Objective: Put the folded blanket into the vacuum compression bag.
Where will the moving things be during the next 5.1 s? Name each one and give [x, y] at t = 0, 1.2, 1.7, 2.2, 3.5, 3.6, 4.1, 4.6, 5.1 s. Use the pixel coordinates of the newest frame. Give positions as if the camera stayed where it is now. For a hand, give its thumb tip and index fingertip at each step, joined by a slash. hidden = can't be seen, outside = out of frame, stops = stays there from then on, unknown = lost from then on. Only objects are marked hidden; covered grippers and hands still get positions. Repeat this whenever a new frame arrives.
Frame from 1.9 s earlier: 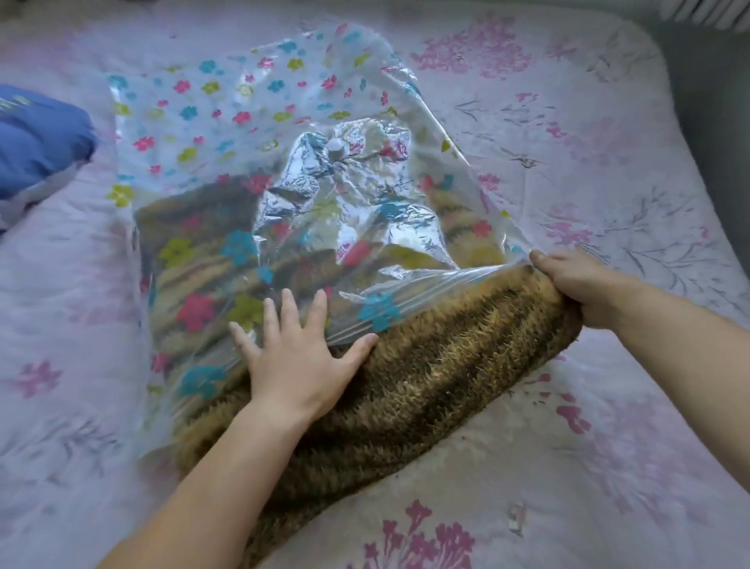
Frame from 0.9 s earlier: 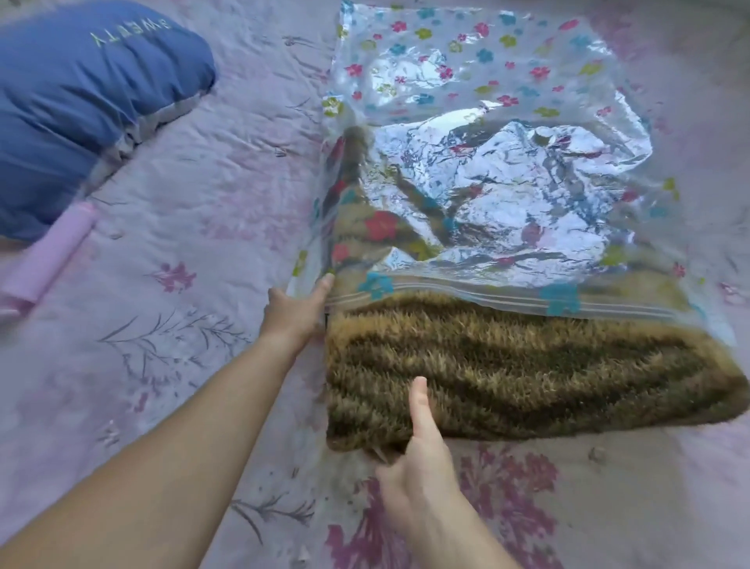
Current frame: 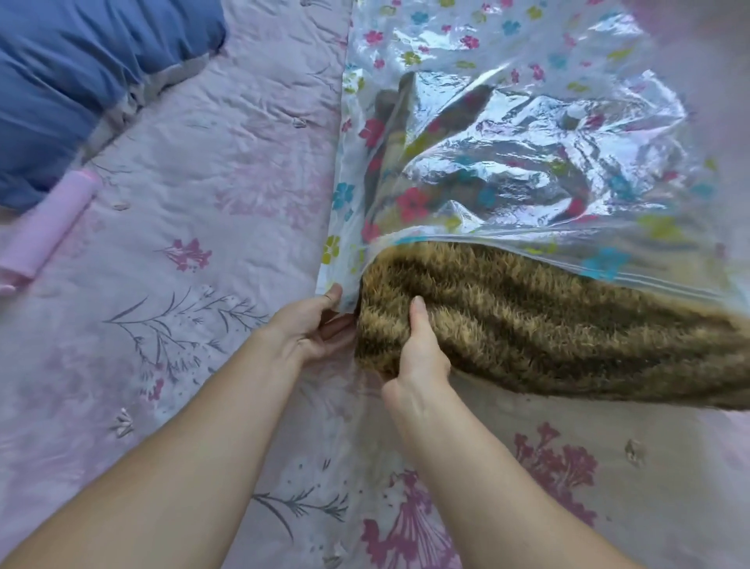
folded brown striped blanket: [545, 246] [546, 223] [556, 233] [552, 204] [582, 272] [614, 283] [640, 271] [624, 238] [627, 262]
clear flower-print vacuum bag: [521, 147] [532, 123] [544, 132] [554, 129] [678, 198] [690, 206] [682, 215] [690, 205] [629, 204]
left hand: [345, 288]/[346, 302] [494, 237]/[493, 223] [508, 255]/[495, 234] [510, 239]/[517, 243] outside/[726, 375] outside outside outside [504, 362]/[496, 321]
right hand: [408, 290]/[400, 318] [522, 300]/[497, 327] [529, 307]/[497, 326] [530, 261]/[504, 289] [713, 414]/[689, 414] outside/[713, 427] outside/[701, 412] outside/[740, 365] [615, 394]/[548, 373]

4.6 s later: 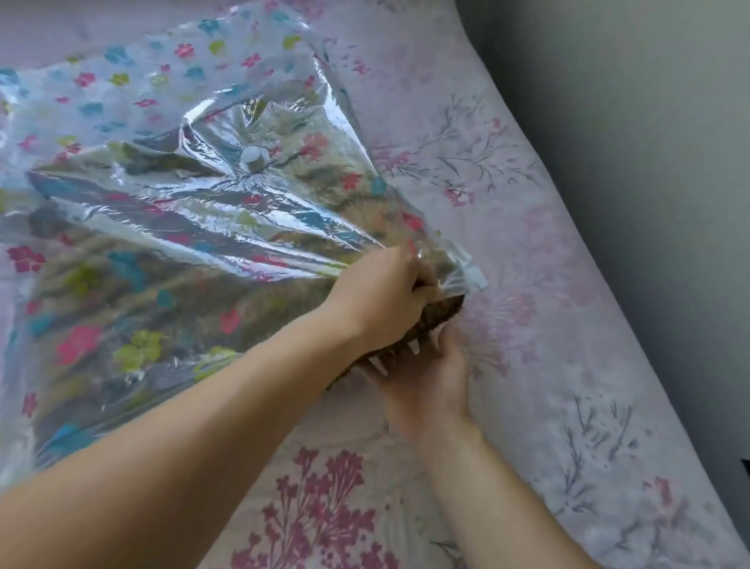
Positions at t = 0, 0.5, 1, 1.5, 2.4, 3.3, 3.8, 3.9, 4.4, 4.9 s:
folded brown striped blanket: [217, 258] [227, 281] [177, 291] [141, 280] [133, 269] [174, 247] [192, 250] [180, 245] [191, 240] [194, 238]
clear flower-print vacuum bag: [211, 211] [197, 226] [128, 243] [67, 260] [130, 241] [129, 233] [154, 234] [159, 231] [168, 225] [179, 228]
left hand: [436, 283]/[430, 296] [146, 456]/[131, 413] [87, 459]/[90, 445] [47, 449]/[58, 437] [15, 456]/[41, 464] [166, 378]/[183, 382] [198, 382]/[212, 381] [199, 374]/[209, 376] [247, 345]/[254, 341] [241, 344]/[254, 339]
right hand: [441, 317]/[402, 303] [271, 417]/[214, 430] [130, 455]/[122, 458] [116, 423]/[80, 439] [75, 358]/[83, 361] [285, 310]/[289, 324] [309, 268]/[297, 276] [331, 282]/[314, 291] [369, 222]/[328, 231] [408, 211]/[392, 223]

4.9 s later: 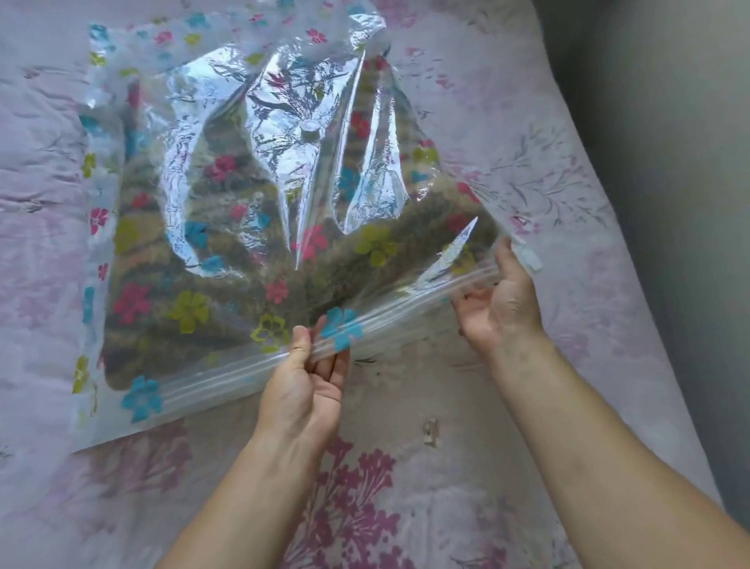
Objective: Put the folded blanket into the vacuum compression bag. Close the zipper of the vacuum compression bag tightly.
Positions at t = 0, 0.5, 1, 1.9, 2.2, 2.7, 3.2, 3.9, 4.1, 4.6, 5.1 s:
folded brown striped blanket: [281, 217] [288, 220] [286, 241] [302, 249] [311, 238] [304, 232] [294, 228] [285, 209] [281, 215] [316, 226] [318, 230]
clear flower-print vacuum bag: [275, 205] [276, 208] [286, 228] [300, 240] [309, 240] [307, 237] [296, 237] [298, 224] [296, 230] [334, 244] [334, 247]
left hand: [307, 327]/[322, 325] [302, 308]/[313, 320] [348, 356]/[373, 341] [388, 329]/[400, 324] [399, 301]/[403, 294] [280, 339]/[306, 349] [234, 340]/[254, 340] [366, 386]/[367, 386] [502, 424]/[497, 428] [535, 404]/[542, 402] [527, 403]/[532, 402]
right hand: [494, 231]/[469, 239] [506, 258]/[487, 261] [534, 368]/[520, 365] [522, 379]/[507, 376] [520, 379]/[509, 378] [525, 381]/[509, 383] [521, 371]/[511, 364] [506, 383]/[496, 378] [517, 389]/[499, 396] [526, 390]/[524, 396] [523, 391]/[523, 393]

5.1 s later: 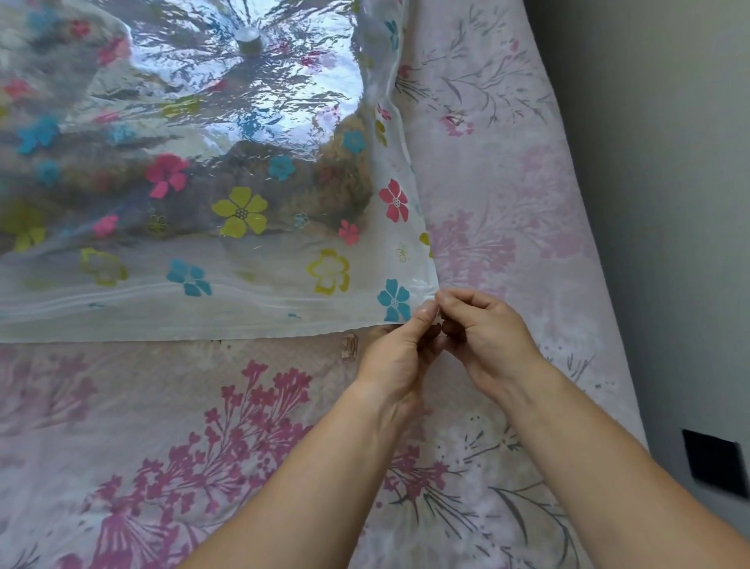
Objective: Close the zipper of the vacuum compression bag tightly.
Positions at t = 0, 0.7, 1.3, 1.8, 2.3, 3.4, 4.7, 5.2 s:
folded brown striped blanket: [164, 117] [165, 126] [169, 130] [171, 134] [164, 134] [159, 136] [171, 149] [169, 151]
clear flower-print vacuum bag: [193, 141] [194, 149] [197, 156] [194, 155] [183, 156] [173, 158] [181, 165] [179, 167]
left hand: [437, 308]/[443, 306] [428, 307]/[428, 308] [426, 303]/[427, 314] [405, 302]/[403, 305] [387, 299]/[390, 309] [376, 293]/[370, 304] [345, 289]/[340, 308] [318, 291]/[312, 303]
right hand: [433, 296]/[429, 297] [439, 295]/[426, 302] [433, 305]/[428, 307] [438, 300]/[428, 305] [393, 298]/[396, 305] [392, 294]/[392, 302] [349, 290]/[351, 306] [352, 291]/[361, 298]

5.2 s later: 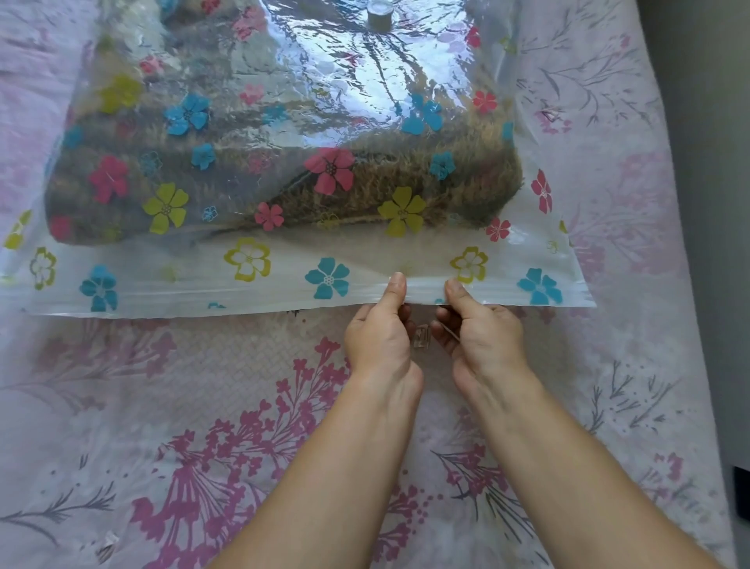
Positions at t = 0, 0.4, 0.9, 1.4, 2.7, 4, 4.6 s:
folded brown striped blanket: [287, 117] [302, 117] [299, 117] [307, 121] [303, 116] [253, 117] [240, 120]
clear flower-print vacuum bag: [293, 135] [309, 134] [306, 135] [315, 139] [309, 135] [254, 137] [242, 140]
left hand: [406, 278]/[403, 289] [368, 280]/[367, 291] [371, 280]/[371, 294] [339, 286]/[339, 297] [260, 299]/[275, 307] [177, 316]/[179, 326] [105, 328]/[94, 333]
right hand: [441, 281]/[448, 290] [460, 282]/[468, 289] [376, 284]/[379, 301] [394, 284]/[404, 295] [307, 298]/[313, 311] [219, 309]/[228, 328] [224, 310]/[237, 321]

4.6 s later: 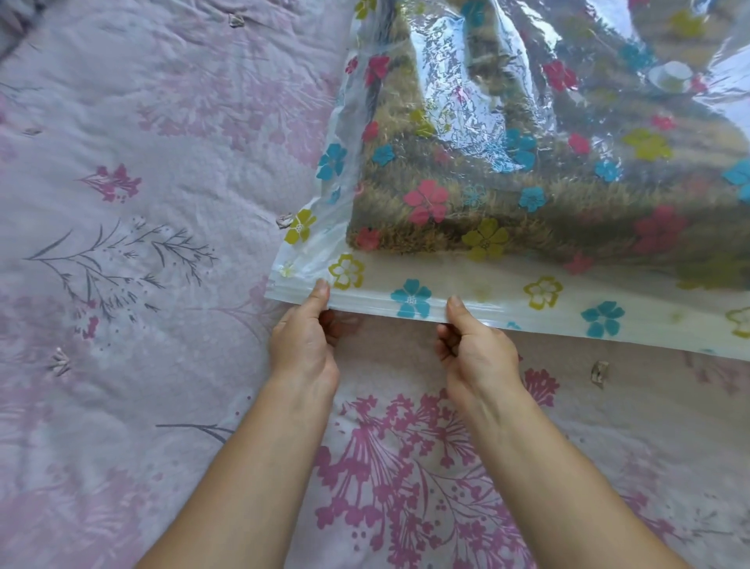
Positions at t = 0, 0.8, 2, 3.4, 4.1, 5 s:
folded brown striped blanket: [562, 135] [533, 128] [585, 97] [558, 272] [552, 345] [542, 325]
clear flower-print vacuum bag: [551, 152] [518, 146] [584, 105] [539, 232] [480, 295] [481, 276]
left hand: [334, 284]/[330, 286] [292, 282]/[289, 280] [333, 197]/[300, 190] [526, 396]/[421, 350] [560, 273]/[538, 198] [579, 290]/[570, 216]
right hand: [444, 298]/[451, 310] [382, 296]/[386, 304] [477, 266]/[467, 293] [660, 330]/[619, 251] [602, 297]/[616, 233] [595, 255]/[582, 231]

